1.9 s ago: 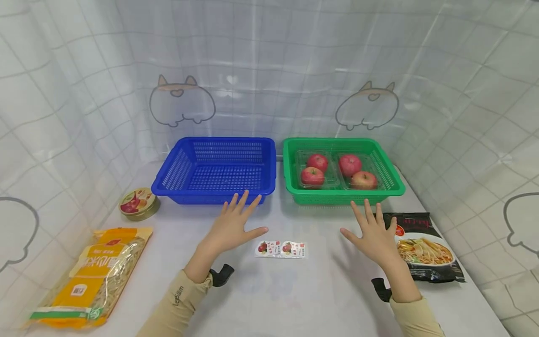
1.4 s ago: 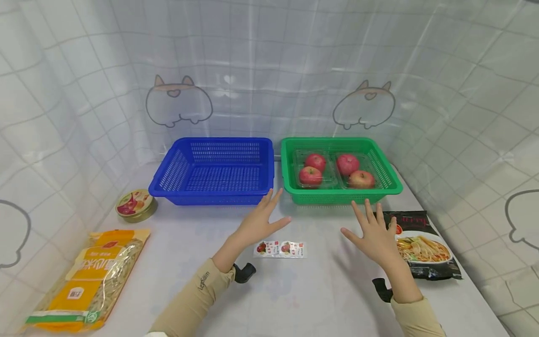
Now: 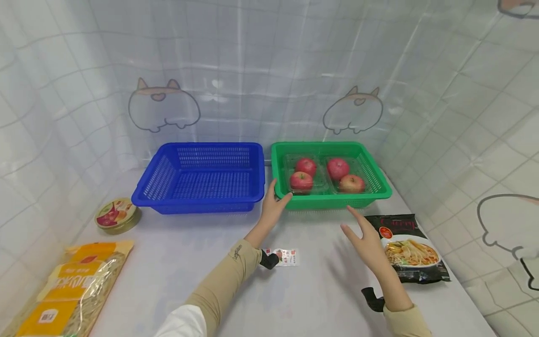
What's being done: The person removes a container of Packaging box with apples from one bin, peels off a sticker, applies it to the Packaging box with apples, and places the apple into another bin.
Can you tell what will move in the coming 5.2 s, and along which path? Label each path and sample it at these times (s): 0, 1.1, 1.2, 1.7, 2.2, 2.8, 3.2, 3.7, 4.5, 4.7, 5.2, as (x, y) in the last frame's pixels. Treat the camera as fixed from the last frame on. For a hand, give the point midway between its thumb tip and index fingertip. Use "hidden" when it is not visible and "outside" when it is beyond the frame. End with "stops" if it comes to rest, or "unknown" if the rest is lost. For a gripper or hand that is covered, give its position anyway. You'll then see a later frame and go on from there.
clear plastic box with two apples: (345, 175) (345, 175) (345, 175) (345, 175) (345, 175) (345, 175) (345, 175) (345, 175) (341, 172) (341, 171) (342, 164)
right hand: (339, 217) (360, 173) (362, 170) (362, 163) (358, 163) (357, 164) (353, 167) (352, 177) (351, 168) (352, 166) (355, 160)

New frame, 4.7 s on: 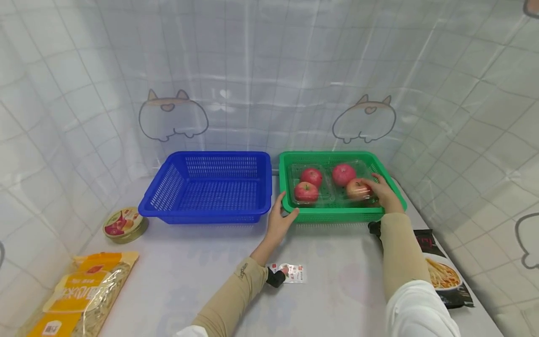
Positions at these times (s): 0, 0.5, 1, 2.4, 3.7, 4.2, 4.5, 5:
clear plastic box with two apples: (351, 182) (352, 175) (350, 172) (334, 166) (320, 170) (315, 176) (313, 178) (314, 185)
left hand: (284, 200) (284, 199) (285, 199) (304, 177) (291, 173) (281, 174) (278, 173) (275, 176)
right hand: (363, 176) (366, 170) (366, 169) (349, 167) (331, 178) (358, 168) (351, 162) (336, 166)

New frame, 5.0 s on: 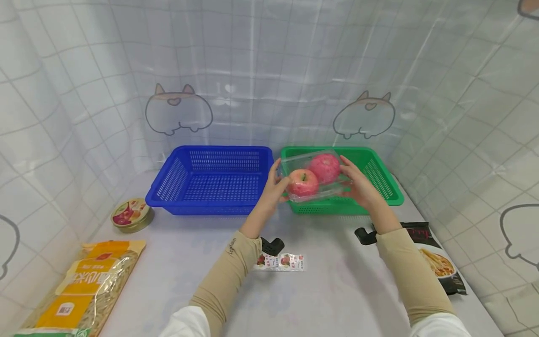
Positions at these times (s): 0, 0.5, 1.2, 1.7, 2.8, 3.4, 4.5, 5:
clear plastic box with two apples: (314, 175) (312, 178) (304, 183) (299, 193) (290, 223) (286, 230) stops
left hand: (277, 169) (275, 168) (268, 172) (259, 183) (250, 213) (248, 222) stops
right hand: (336, 160) (335, 167) (327, 176) (321, 186) (314, 216) (308, 224) (301, 223) (301, 224)

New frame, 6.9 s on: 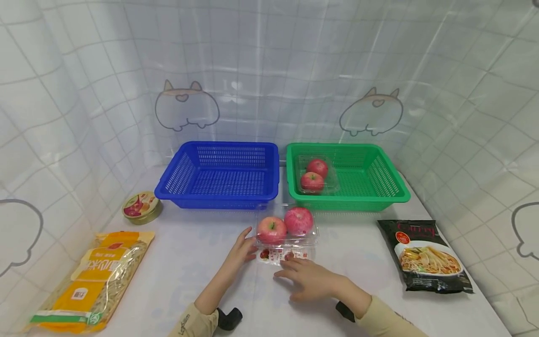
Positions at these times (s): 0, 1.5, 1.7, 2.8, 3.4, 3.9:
white sticker backing sheet: (283, 256) (279, 272) (276, 273) (270, 278) stops
apple label sticker: (296, 256) (287, 272) (285, 273) (278, 276) (283, 273) (285, 270)
left hand: (245, 235) (250, 262) (263, 270) (263, 279) (270, 277) (270, 276)
right hand: (276, 290) (281, 280) (277, 280) (274, 289) (271, 281) (273, 275)

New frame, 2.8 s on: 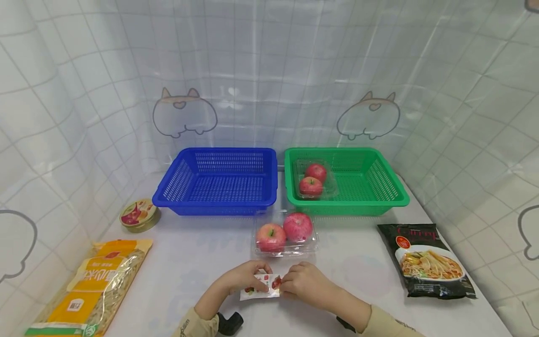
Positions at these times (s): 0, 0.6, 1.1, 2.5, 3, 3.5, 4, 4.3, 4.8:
white sticker backing sheet: (269, 286) (269, 284) (270, 283) (274, 278) stops
apple label sticker: (277, 283) (282, 280) (284, 277) (285, 272) (285, 271) (287, 271) (288, 273) (289, 270) (289, 266)
left hand: (262, 287) (269, 284) (269, 283) (270, 279) (271, 278) (275, 283) (275, 282) stops
right hand: (274, 297) (270, 288) (272, 283) (273, 275) (275, 271) (271, 274) (277, 270) (278, 266) (279, 264)

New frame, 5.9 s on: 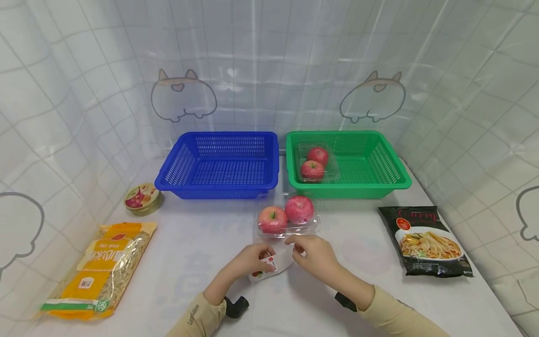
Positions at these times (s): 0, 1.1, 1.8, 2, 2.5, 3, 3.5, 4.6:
apple label sticker: (300, 250) (285, 232) (287, 213) stops
left hand: (267, 266) (275, 228) (275, 210) (275, 215) (278, 216) (279, 215) (277, 210) (252, 210)
right hand: (284, 250) (283, 230) (285, 211) (286, 211) (284, 210) (284, 212) (286, 212) (299, 205)

